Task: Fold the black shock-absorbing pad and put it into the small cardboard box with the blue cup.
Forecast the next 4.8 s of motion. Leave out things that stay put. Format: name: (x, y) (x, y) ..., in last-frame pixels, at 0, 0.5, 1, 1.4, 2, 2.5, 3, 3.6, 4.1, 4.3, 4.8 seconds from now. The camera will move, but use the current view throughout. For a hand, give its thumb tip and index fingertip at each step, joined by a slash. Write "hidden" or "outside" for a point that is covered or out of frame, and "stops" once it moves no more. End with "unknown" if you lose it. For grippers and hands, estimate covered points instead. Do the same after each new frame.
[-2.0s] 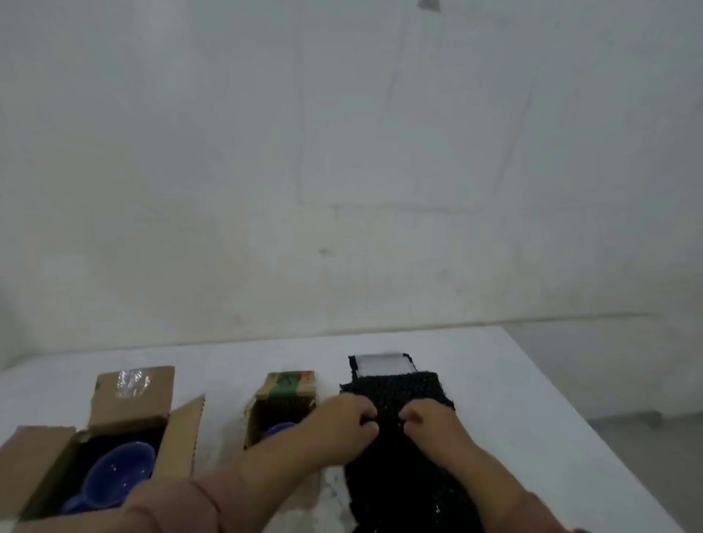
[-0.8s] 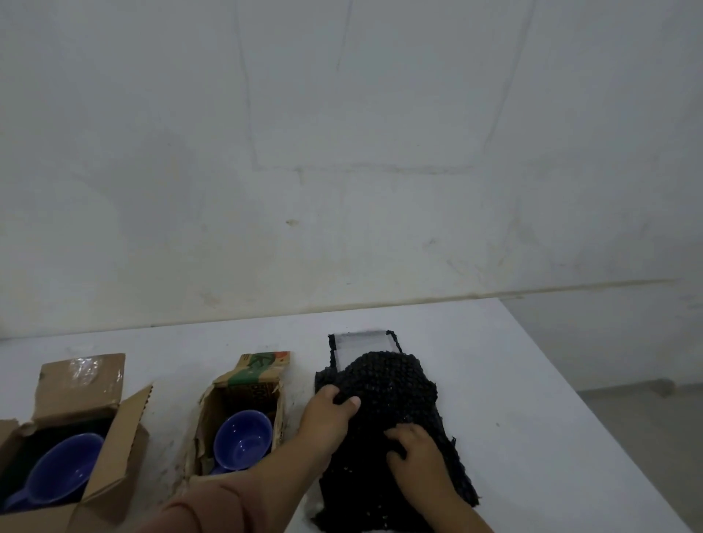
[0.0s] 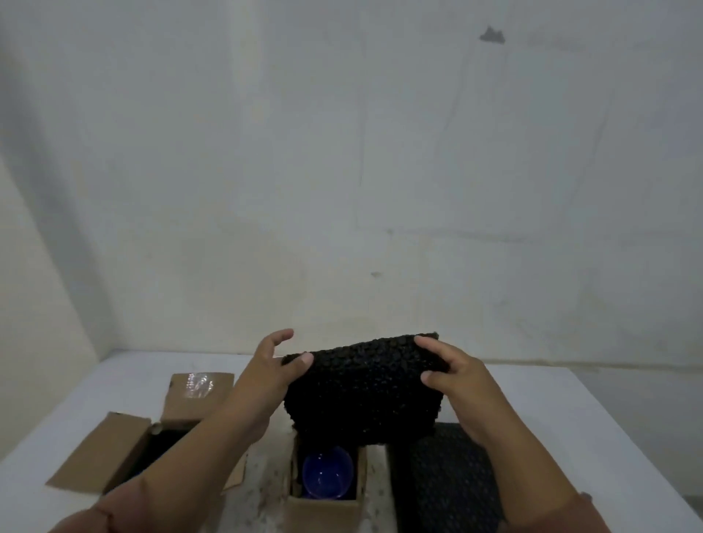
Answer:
black bubble pad: (365, 390) (322, 405) (303, 405) (311, 414) (324, 419) (331, 438) (330, 440) (339, 436) (331, 433) stops
dark grey bubble pad: (453, 478) (453, 478) (453, 478) (453, 478) (453, 478) (453, 478) (453, 478) (453, 478) (453, 478) (460, 478) (454, 457)
left hand: (314, 357)/(300, 333) (293, 400)/(297, 368) (270, 390)/(286, 379) (281, 409)/(290, 403) (296, 396)/(306, 417) (311, 447)/(317, 428) (301, 450)/(309, 429) (315, 450)/(322, 436) (428, 494)/(430, 492) (439, 479)/(434, 485) (437, 438)/(434, 442)
right hand: (419, 376)/(411, 339) (346, 342)/(335, 344) (327, 410)/(325, 389) (353, 388)/(333, 389) (355, 384)/(340, 400) (348, 451)/(338, 435) (351, 435)/(343, 427) (361, 451)/(351, 451) (456, 523)/(456, 484) (458, 526)/(455, 486) (477, 471)/(478, 460)

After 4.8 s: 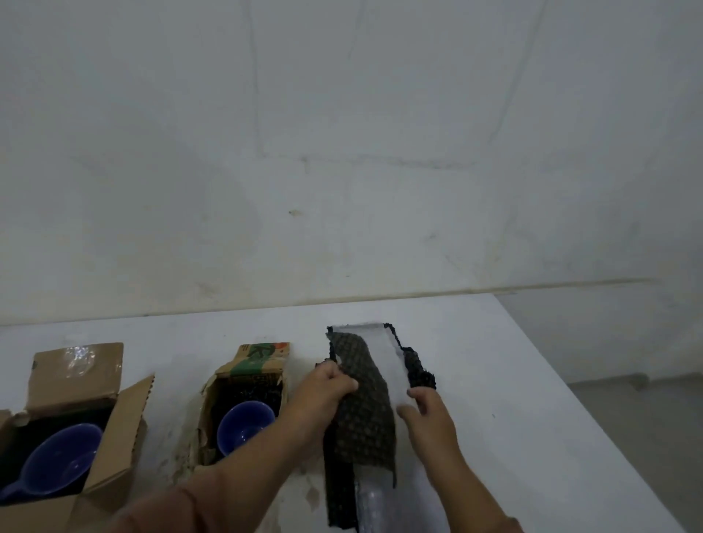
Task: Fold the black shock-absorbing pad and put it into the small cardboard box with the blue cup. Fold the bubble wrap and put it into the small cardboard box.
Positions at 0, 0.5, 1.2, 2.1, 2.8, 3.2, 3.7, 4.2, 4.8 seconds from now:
dark grey bubble pad: (364, 407) (271, 382) (201, 377) (200, 421) hidden hidden hidden hidden hidden
clear bubble wrap sheet: (399, 434) (399, 434) (399, 434) (399, 434) (399, 434) (399, 434) (399, 434) (378, 432) (385, 427)
left hand: (357, 382)/(353, 387) (241, 360)/(247, 334) (213, 364)/(226, 357) (199, 408)/(214, 410) (211, 457)/(246, 448) (222, 449)/(231, 445) (275, 416)/(291, 418) (368, 438)/(371, 438) (371, 412)/(375, 409)
right hand: (399, 405)/(401, 394) (324, 358)/(315, 340) (245, 372)/(236, 354) (265, 389)/(246, 400) (268, 445)/(269, 453) (272, 431)/(273, 439) (348, 402)/(333, 400) (384, 448)/(380, 434) (403, 413)/(399, 399)

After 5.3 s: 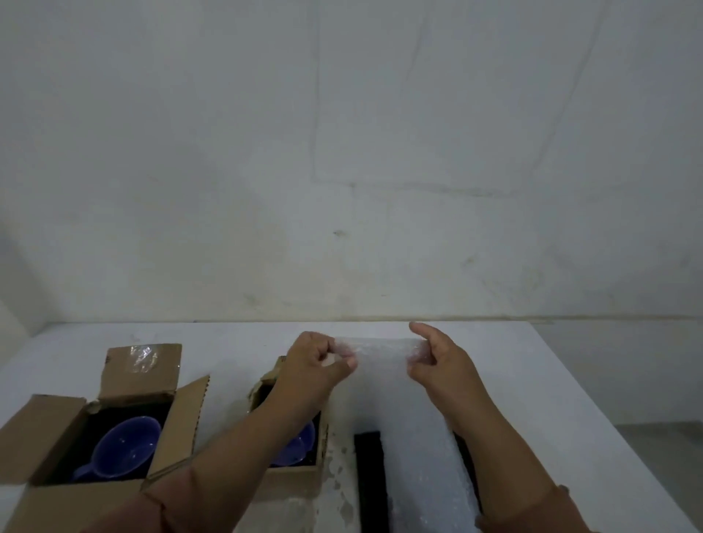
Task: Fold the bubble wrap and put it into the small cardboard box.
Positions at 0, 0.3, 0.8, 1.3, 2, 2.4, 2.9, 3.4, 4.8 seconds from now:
clear bubble wrap sheet: (384, 390) (327, 384) (281, 371) (279, 432) (260, 428) (263, 419) (265, 420) (271, 426) (287, 444)
clear bubble wrap sheet: hidden (408, 413) (408, 413) (408, 413) (408, 413) (408, 413) (408, 413) (408, 413) (408, 446)
left hand: (357, 355)/(352, 358) (323, 319)/(312, 327) (308, 364)/(315, 356) (271, 358)/(291, 364) (260, 401)/(269, 394) (268, 426)/(267, 399) (261, 440)/(272, 395) (260, 451)/(276, 396) (396, 396)/(385, 376)
right hand: (408, 362)/(402, 328) (376, 326)/(393, 327) (348, 366)/(346, 343) (375, 387)/(350, 386) (320, 394)/(300, 387) (317, 436)/(311, 423) (307, 444)/(297, 400) (305, 453)/(288, 398) (432, 421)/(438, 401)

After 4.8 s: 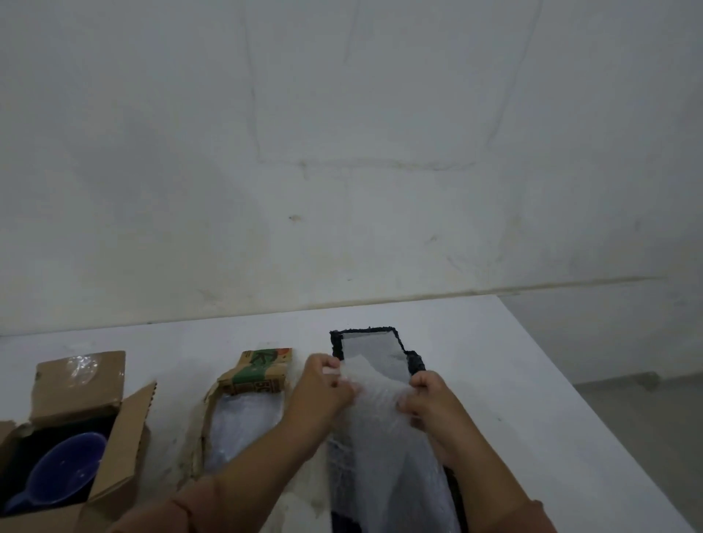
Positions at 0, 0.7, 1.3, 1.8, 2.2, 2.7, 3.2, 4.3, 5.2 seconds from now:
clear bubble wrap sheet: (373, 434) (321, 368) (303, 375) (243, 409) (235, 423) (233, 429) (235, 429) stops
clear bubble wrap sheet: (417, 478) (417, 478) (417, 478) (417, 478) (417, 478) (417, 478) (417, 478) (363, 434) (384, 423)
left hand: (358, 384)/(346, 366) (304, 328)/(295, 329) (275, 339)/(269, 313) (231, 372)/(224, 361) (221, 401)/(229, 383) (211, 431)/(231, 391) (216, 445)/(234, 394) (364, 439)/(365, 414) (374, 416)/(368, 426)
right hand: (397, 405)/(402, 385) (347, 343)/(343, 326) (331, 362)/(330, 321) (278, 366)/(289, 373) (269, 379)/(270, 365) (276, 424)/(277, 388) (276, 452)/(274, 395) (398, 442)/(399, 459) (394, 445)/(387, 438)

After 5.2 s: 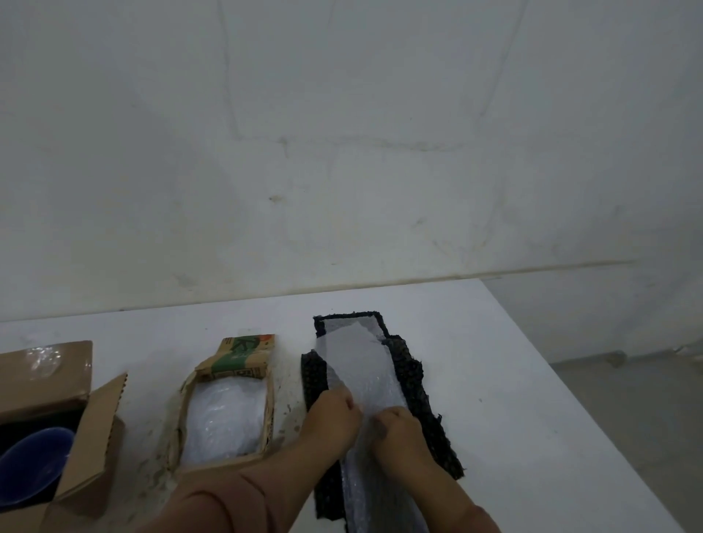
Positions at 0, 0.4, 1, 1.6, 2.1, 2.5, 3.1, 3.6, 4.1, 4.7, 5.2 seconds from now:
clear bubble wrap sheet: (368, 412) (356, 398) (311, 330) (291, 381) (220, 415) (221, 415) (212, 421) (217, 420) (216, 422) (217, 426) (206, 428)
left hand: (357, 401)/(352, 412) (336, 347)/(320, 314) (296, 338)/(297, 312) (253, 346)/(268, 337) (202, 376)/(186, 357) (198, 396)/(205, 369) (192, 433)/(210, 378) (196, 439)/(211, 388) (208, 450)/(224, 376) (204, 440)/(229, 382) (268, 390)/(288, 392)
right hand: (377, 428)/(371, 421) (389, 369)/(398, 354) (346, 291)/(362, 292) (331, 354)/(321, 353) (275, 376)/(258, 373) (264, 401)/(251, 388) (251, 412)/(238, 369) (251, 425)/(243, 377) (249, 430)/(246, 409) (251, 431)/(240, 382) (324, 386)/(314, 375)

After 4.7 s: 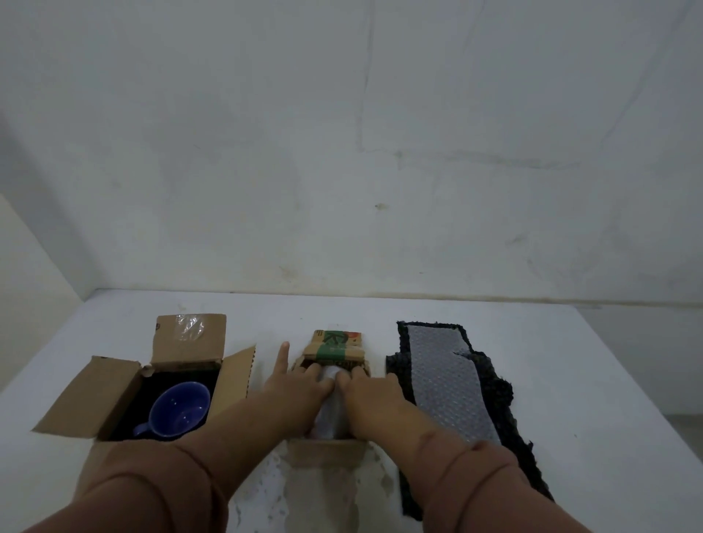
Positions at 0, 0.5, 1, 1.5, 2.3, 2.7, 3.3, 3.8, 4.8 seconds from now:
clear bubble wrap sheet: (450, 401) (450, 401) (457, 428) (451, 390) (382, 346) (366, 346) (329, 381) (330, 397) (332, 402)
left hand: (310, 417)/(331, 370) (373, 383)/(389, 389) (451, 424)/(450, 425) (429, 350)/(416, 313) (352, 327)/(349, 310) (345, 351)/(350, 320) (294, 400)/(303, 402) (305, 409)/(321, 373) (296, 414)/(317, 371)
right hand: (350, 418)/(341, 371) (419, 390)/(408, 378) (458, 436)/(454, 429) (474, 361)/(473, 323) (402, 349)/(405, 302) (390, 358)/(385, 313) (363, 415)/(363, 414) (356, 408)/(355, 404) (355, 410)/(341, 353)

